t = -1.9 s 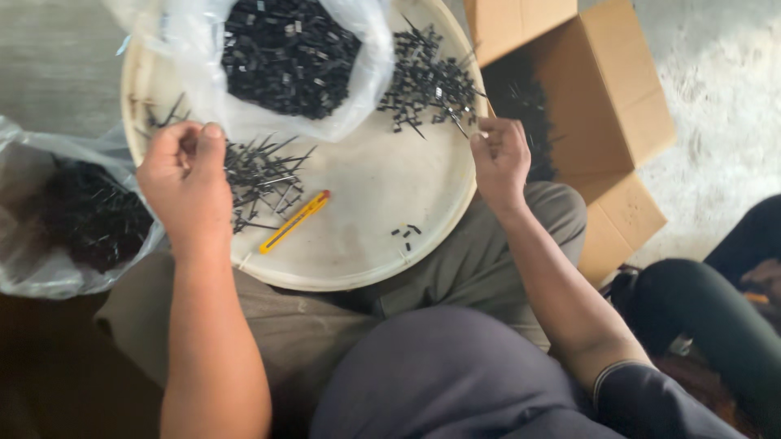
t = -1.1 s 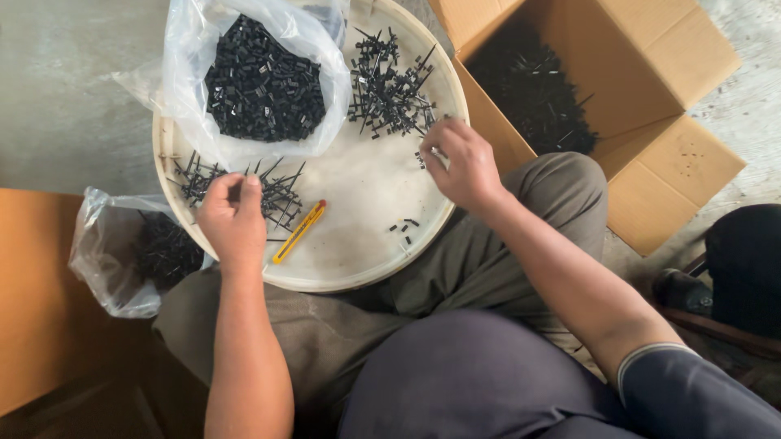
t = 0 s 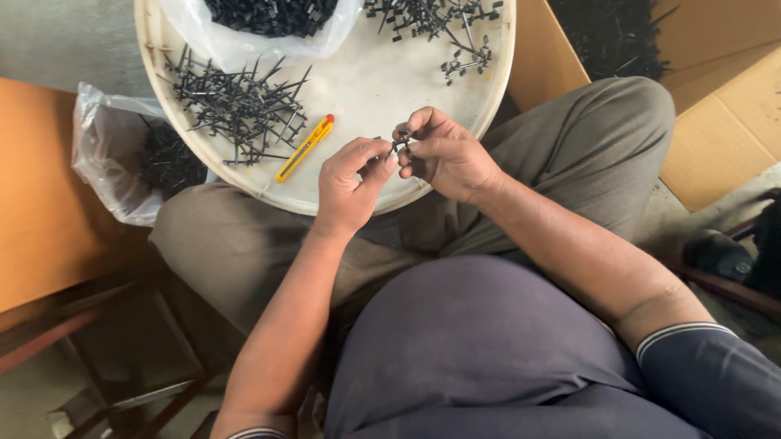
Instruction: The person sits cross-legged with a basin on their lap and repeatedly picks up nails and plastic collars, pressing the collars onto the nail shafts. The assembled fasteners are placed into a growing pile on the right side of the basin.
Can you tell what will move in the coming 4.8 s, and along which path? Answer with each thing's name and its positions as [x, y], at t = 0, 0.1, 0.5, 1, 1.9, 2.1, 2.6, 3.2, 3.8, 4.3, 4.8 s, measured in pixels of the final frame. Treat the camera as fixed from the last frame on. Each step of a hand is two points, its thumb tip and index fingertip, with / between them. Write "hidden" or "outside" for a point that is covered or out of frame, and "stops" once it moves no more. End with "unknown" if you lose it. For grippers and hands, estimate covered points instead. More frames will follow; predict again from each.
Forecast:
black plastic sprue with collars: [402, 144] [397, 142] [398, 154] [391, 150] [375, 163] [383, 156] [387, 160] [383, 159] [380, 158] hidden hidden
left hand: [394, 160]/[392, 146] [392, 149]/[388, 142] [397, 154]/[390, 148] [383, 147]/[377, 147] [364, 142]/[357, 166] [376, 141]/[360, 167] [387, 149]/[375, 160] [394, 156]/[379, 166] [383, 142]/[372, 165] [387, 145]/[375, 156] [245, 113]/[238, 116]
right hand: [417, 144]/[416, 127] [411, 146]/[412, 131] [401, 152]/[406, 143] [408, 141]/[404, 150] [412, 141]/[405, 143] [396, 157]/[395, 151] [415, 132]/[412, 140] [398, 159]/[397, 164] [398, 160]/[404, 158] [394, 164]/[401, 170] [479, 87]/[474, 84]

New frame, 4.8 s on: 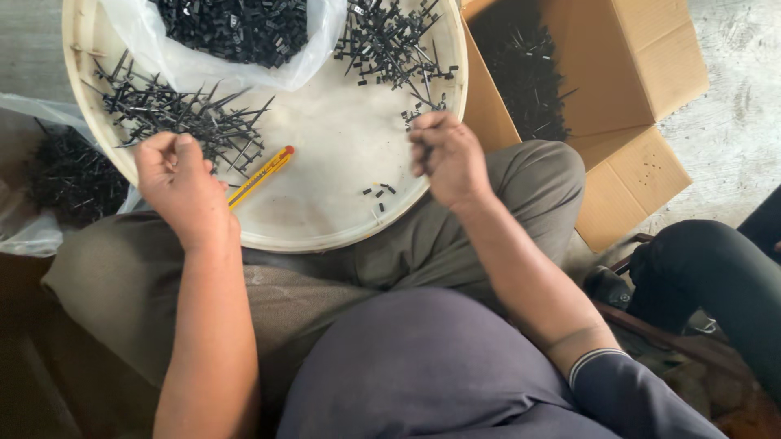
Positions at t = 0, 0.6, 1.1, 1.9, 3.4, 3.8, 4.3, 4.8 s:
black plastic sprue with collars: [416, 115] [378, 148] [351, 204] [370, 191] [367, 190] hidden hidden hidden
left hand: [193, 139]/[184, 141] [323, 159]/[324, 169] [348, 175]/[347, 199] [369, 189]/[358, 187] [368, 183]/[351, 193] [361, 178]/[346, 190] [206, 135]/[190, 143] [289, 148]/[279, 149]
right hand: [431, 131]/[426, 128] [388, 153]/[401, 144] [367, 209]/[371, 201] [369, 160]/[373, 181] [368, 159]/[371, 176] [364, 182]/[369, 198] [390, 166]/[389, 166] [437, 97]/[449, 105]

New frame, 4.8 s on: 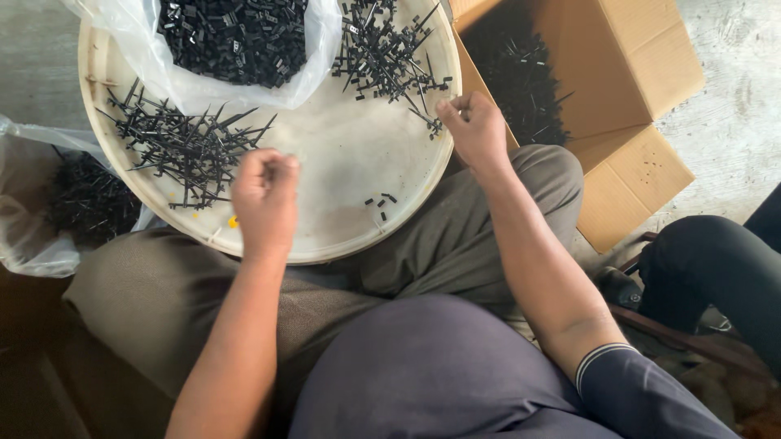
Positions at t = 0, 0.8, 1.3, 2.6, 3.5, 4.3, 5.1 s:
black plastic sprue with collars: [433, 122] [369, 185] [373, 191] [361, 191] [344, 202] hidden hidden
left hand: [295, 158]/[285, 158] [376, 195]/[360, 179] [371, 191]/[362, 190] [355, 171]/[343, 191] [335, 171]/[329, 194] [245, 145]/[239, 154] [318, 169]/[297, 148]
right hand: [438, 105]/[449, 112] [375, 164]/[385, 177] [371, 166]/[380, 186] [374, 179]/[371, 181] [365, 206]/[373, 207] [410, 142]/[404, 147] [396, 142]/[400, 159]

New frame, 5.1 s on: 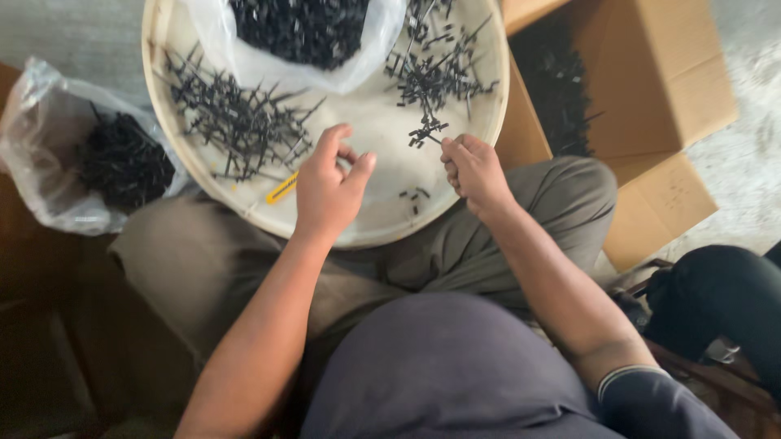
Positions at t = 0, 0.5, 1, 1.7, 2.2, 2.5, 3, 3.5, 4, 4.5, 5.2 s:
black plastic sprue with collars: [427, 132] [412, 147] [386, 168] [391, 180] [395, 188] [410, 194] [388, 179] [372, 192] [386, 188] [395, 190] hidden
left hand: [373, 159]/[353, 135] [401, 187]/[383, 155] [387, 198]/[370, 168] [358, 171]/[353, 174] [393, 184]/[390, 184] [406, 196]/[402, 190] [388, 181]/[382, 182] [363, 169]/[355, 194] [381, 172]/[365, 188] [395, 180]/[381, 187] [278, 141]/[277, 164]
right hand: [447, 140]/[448, 158] [441, 167]/[445, 183] [437, 166]/[439, 185] [418, 166]/[416, 198] [393, 175]/[401, 183] [401, 159]/[404, 180] [386, 183]/[392, 195] [384, 195]/[401, 196] [407, 176]/[398, 174] [406, 155]/[407, 172] [412, 165]/[420, 173]

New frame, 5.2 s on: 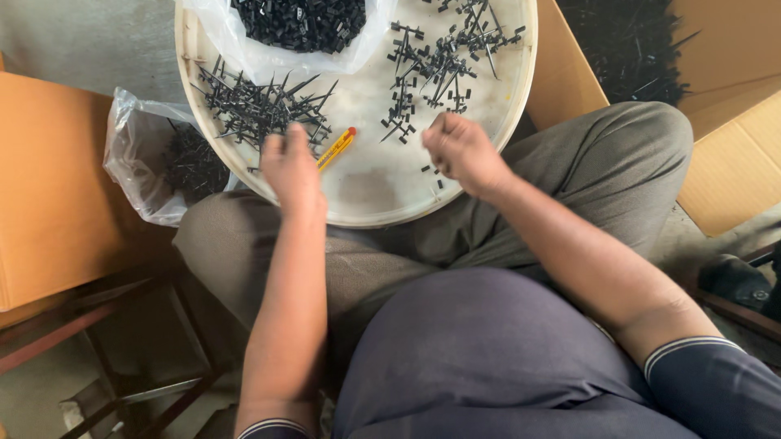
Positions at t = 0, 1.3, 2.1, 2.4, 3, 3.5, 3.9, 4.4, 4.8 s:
black plastic sprue with collars: [398, 126] [407, 133] [393, 163] [400, 163] [389, 168] [399, 158] [382, 168] [386, 168] hidden
left hand: [299, 126]/[300, 149] [414, 134]/[411, 126] [389, 154]/[386, 156] [397, 161]/[394, 157] [386, 148]/[378, 166] [398, 154]/[391, 160] [384, 140]/[383, 162] [381, 146]/[379, 169] [408, 164]/[394, 170]
right hand: [425, 134]/[435, 142] [451, 104]/[437, 126] [403, 156]/[407, 154] [420, 122]/[423, 141] [400, 166]/[414, 162] [406, 143]/[416, 161] [398, 163]/[412, 163] [411, 145]/[408, 151] [408, 133]/[418, 152]

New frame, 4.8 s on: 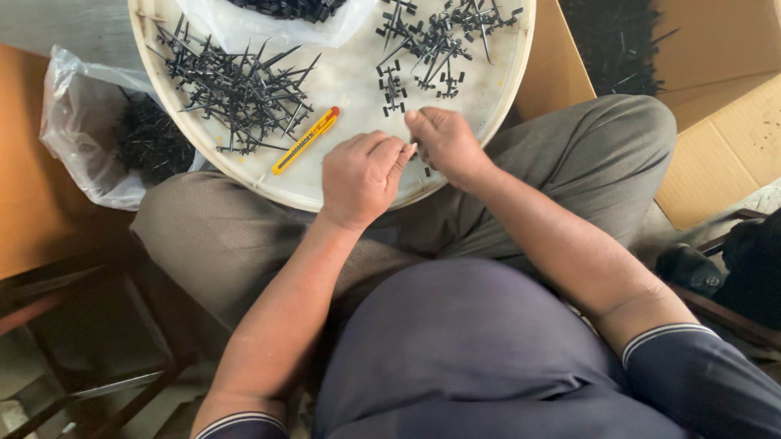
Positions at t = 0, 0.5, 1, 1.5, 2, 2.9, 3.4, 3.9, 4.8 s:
black plastic sprue with collars: [392, 89] [392, 89] [392, 89] [392, 89] [392, 89] [384, 133] [379, 147] [376, 130] [386, 133]
short black plastic sprue with collars: [449, 84] [449, 84] [449, 84] [449, 84] [449, 84] [449, 84] [449, 84] [409, 102] [420, 87]
left hand: [411, 147]/[395, 152] [400, 131]/[383, 148] [251, 97]/[249, 98] [270, 98]/[261, 96] [315, 97]/[310, 98] [377, 134]/[374, 132] [378, 131]/[375, 142] [366, 123]/[363, 129] [378, 131]/[371, 130]
right hand: [409, 114]/[418, 135] [401, 149]/[414, 156] [463, 118]/[463, 123] outside [381, 94]/[382, 80] [400, 132]/[393, 101] [393, 139]/[393, 119] [419, 113]/[418, 90] [412, 126]/[405, 131]

